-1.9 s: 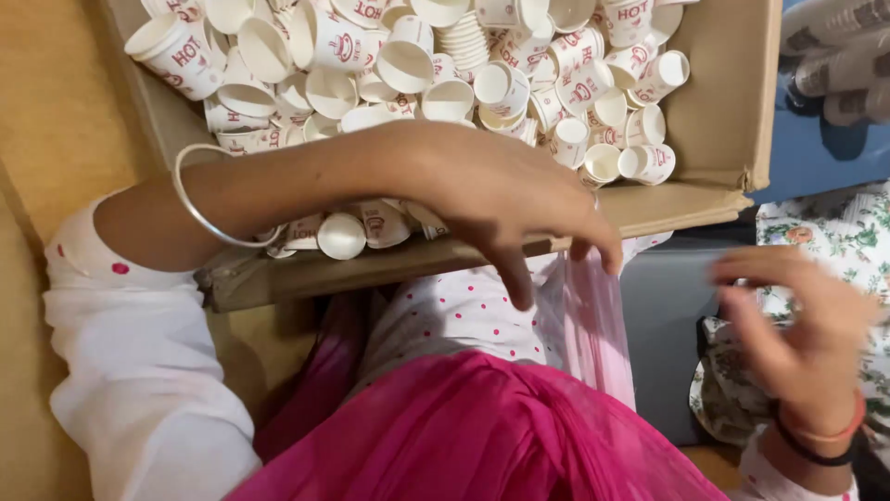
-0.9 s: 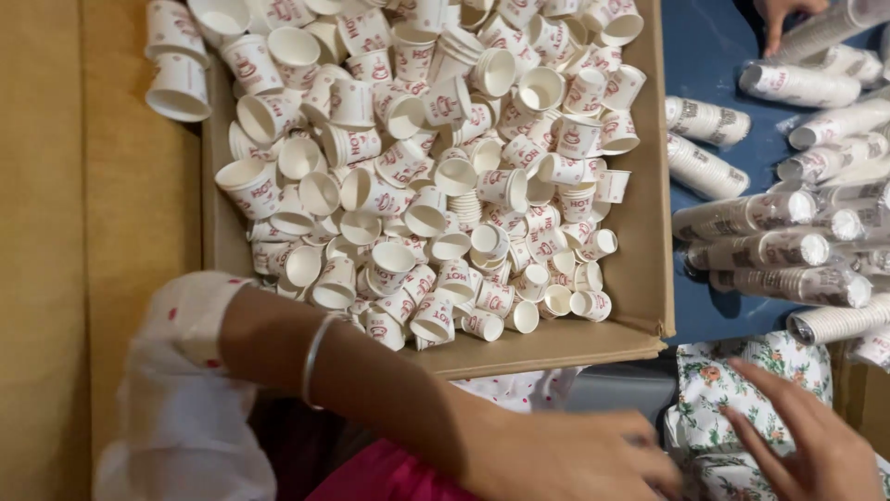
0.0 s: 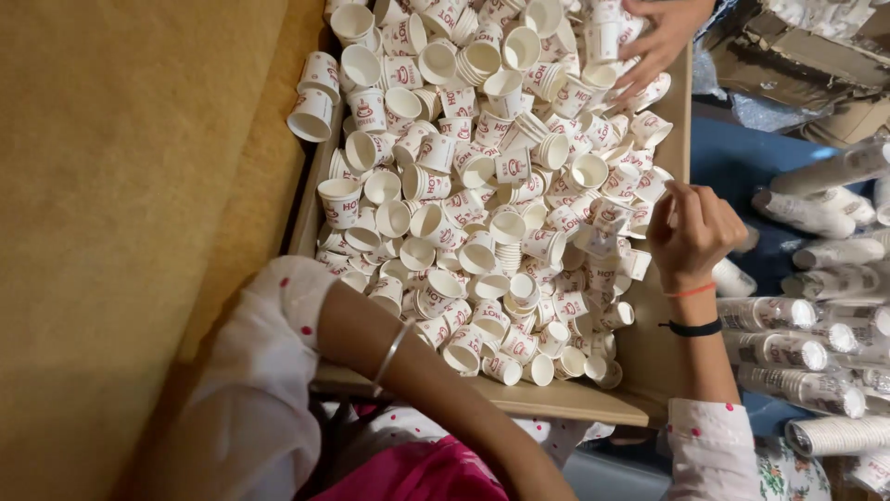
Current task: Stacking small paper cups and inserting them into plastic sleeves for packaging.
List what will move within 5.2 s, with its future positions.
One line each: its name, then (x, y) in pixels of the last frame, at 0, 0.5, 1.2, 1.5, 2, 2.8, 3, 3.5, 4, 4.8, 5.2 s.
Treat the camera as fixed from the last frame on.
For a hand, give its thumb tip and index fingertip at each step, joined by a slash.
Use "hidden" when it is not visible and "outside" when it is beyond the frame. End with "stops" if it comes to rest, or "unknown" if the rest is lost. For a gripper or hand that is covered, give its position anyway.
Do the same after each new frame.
long stack of paper cups: hidden hidden hidden hidden (581, 235) (559, 247) (554, 240) (575, 259) (592, 238) (565, 220) (576, 218)
left hand: (529, 400)/(527, 391) (480, 354)/(478, 343) (532, 451)/(528, 421) (533, 450)/(529, 415) (571, 262)/(564, 187) (576, 230)/(574, 226) (588, 243)/(558, 213) (606, 288)/(586, 252) (586, 265)/(556, 227) (575, 245)/(579, 202) (591, 245)/(594, 197)
right hand: (674, 191)/(669, 186) (544, 212)/(546, 208) (545, 227)/(560, 229) (522, 283)/(524, 266) (568, 257)/(557, 229) (592, 216)/(586, 231) (568, 253)/(577, 239) (554, 252)/(561, 227) (608, 233)/(598, 220) (608, 220)/(609, 217) (618, 217)/(615, 189)

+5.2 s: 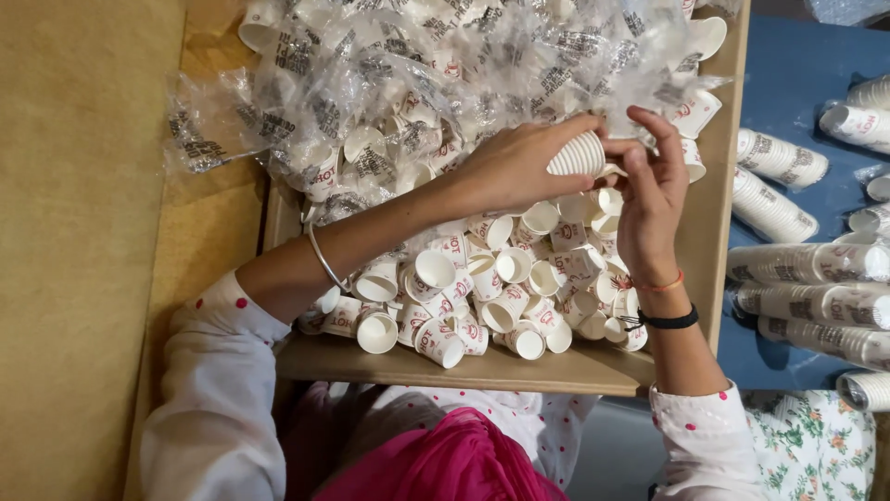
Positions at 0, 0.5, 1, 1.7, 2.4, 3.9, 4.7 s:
long stack of paper cups: (573, 157) (581, 172) (583, 165) (576, 192) (577, 185) (603, 175) (604, 167)
left hand: (590, 190)/(597, 130) (610, 170)/(585, 157) (606, 182)/(581, 166) (574, 230)/(573, 180) (577, 220)/(594, 168) (590, 208)/(607, 153) (594, 190)/(606, 139)
right hand: (623, 154)/(623, 118) (532, 236)/(534, 210) (566, 219)/(557, 194) (591, 189)/(591, 170) (589, 202)/(582, 182) (664, 150)/(644, 139) (645, 165)/(639, 143)

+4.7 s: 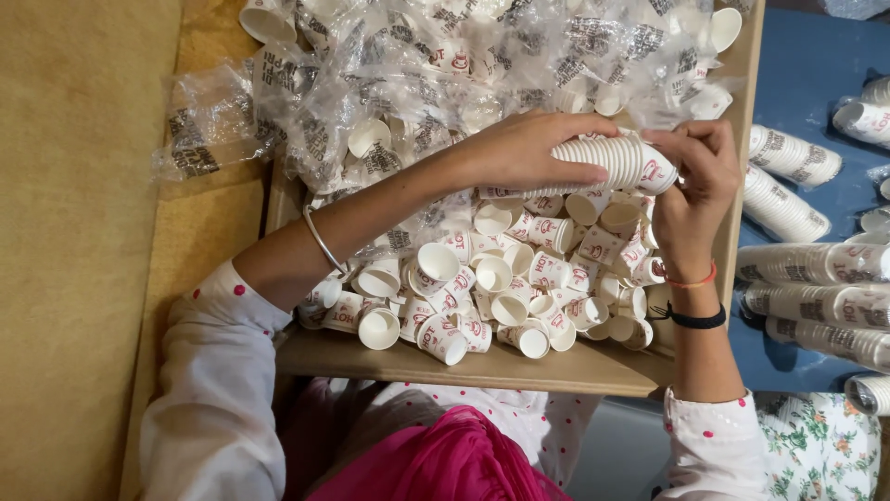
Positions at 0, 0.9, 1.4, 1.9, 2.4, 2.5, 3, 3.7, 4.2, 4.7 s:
long stack of paper cups: (612, 160) (621, 132) (797, 136) (777, 142) (798, 158) (815, 168) (683, 168) (636, 204) (624, 210) (562, 256)
clear printed plastic sleeve: hidden hidden (597, 114) (611, 141) (604, 140) (606, 146) (611, 164) (636, 206) (619, 213) (554, 265)
left hand: (601, 183)/(614, 132) (611, 160)/(609, 103) (575, 152)/(583, 140) (613, 151)/(624, 111) (599, 150)/(622, 118) (595, 161)/(631, 117) (601, 178)/(681, 120) (637, 229)/(717, 186) (612, 244)/(667, 105) (607, 223)/(669, 139)
right hand: (653, 158)/(648, 136) (539, 213)/(675, 125) (705, 173)/outside (677, 176)/(870, 168) (687, 175)/outside (699, 179)/outside (624, 193)/(733, 197) (615, 195)/(628, 165) (649, 180)/(667, 159) (613, 207)/(688, 151)

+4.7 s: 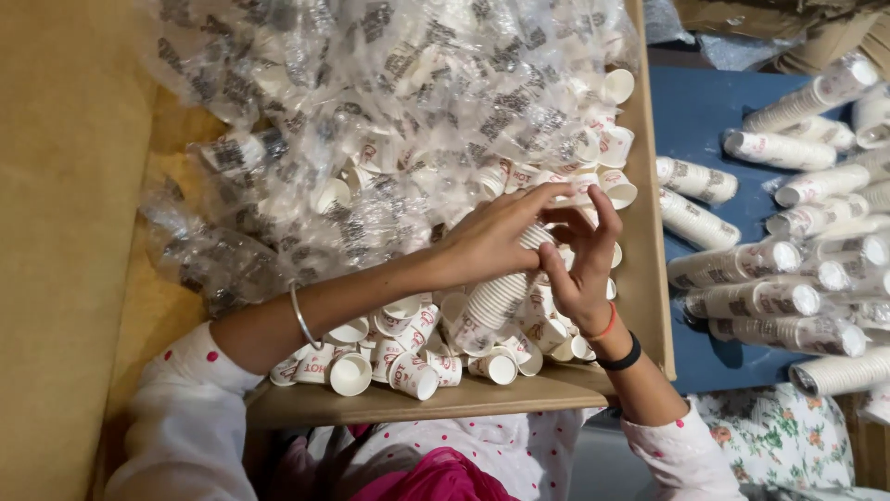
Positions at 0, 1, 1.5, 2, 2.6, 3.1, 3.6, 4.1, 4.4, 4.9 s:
long stack of paper cups: (501, 292) (544, 259) (797, 364) (760, 319) (716, 318) stops
clear printed plastic sleeve: (495, 301) (544, 259) (797, 364) (760, 319) (716, 318) stops
left hand: (541, 259)/(575, 185) (503, 177)/(500, 198) (534, 227)/(538, 241) (528, 230)/(536, 243) (551, 218)/(559, 223) (550, 203)/(559, 216) (549, 211)/(551, 218) stops
right hand: (543, 245)/(592, 192) (537, 326)/(623, 307) (694, 339)/(726, 343) (673, 308)/(703, 322) (731, 332)/(746, 335) (367, 403)/(318, 382) (439, 381)/(384, 357) (527, 345)/(479, 290) (438, 360)/(396, 318) (413, 361)/(403, 341)

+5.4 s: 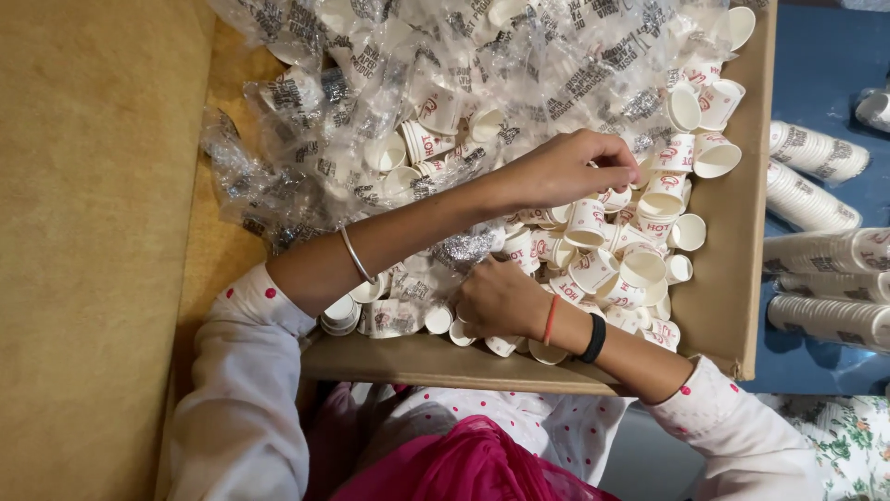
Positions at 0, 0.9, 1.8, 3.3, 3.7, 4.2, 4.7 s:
short stack of paper cups: hidden hidden (616, 128) (615, 119) (617, 178) (572, 180) (509, 191)
white paper cup with red print: hidden hidden (655, 171) (687, 176) (666, 196) (604, 202) (574, 185)
left hand: (633, 178)/(631, 180) (628, 169)/(630, 172) (647, 106)/(641, 96) (621, 118)/(644, 91) (652, 192)/(651, 120) (607, 209)/(623, 157) (536, 220)/(529, 184)
right hand: (475, 327)/(487, 312) (460, 311)/(473, 311) (692, 182)/(641, 153) (716, 136)/(722, 120) (678, 136)/(669, 126) (623, 145)/(624, 159) (544, 192)/(572, 155)

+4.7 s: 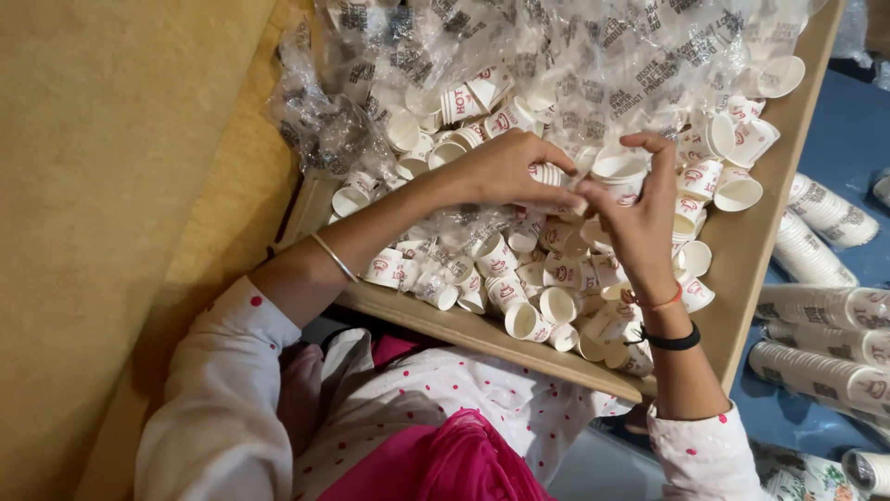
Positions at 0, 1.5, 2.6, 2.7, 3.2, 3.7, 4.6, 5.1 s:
short stack of paper cups: (548, 177) (522, 125) (520, 106) (522, 104) (528, 87) (545, 119) (539, 107) (543, 114)
few nested paper cups: hidden hidden hidden hidden (629, 86) (588, 125) hidden hidden
left hand: (571, 207)/(566, 175) (548, 122)/(533, 112) (543, 107)/(540, 81) (545, 111)/(542, 90) (572, 108)/(557, 67) (568, 145)/(558, 90) (566, 118)/(556, 87) (559, 98)/(555, 86)
right hand: (588, 179)/(621, 149) (472, 242)/(450, 203) (459, 232)/(451, 217) (458, 233)/(449, 215) (650, 102)/(647, 71) (580, 134)/(585, 116) (502, 206)/(491, 179) (497, 205)/(505, 182)

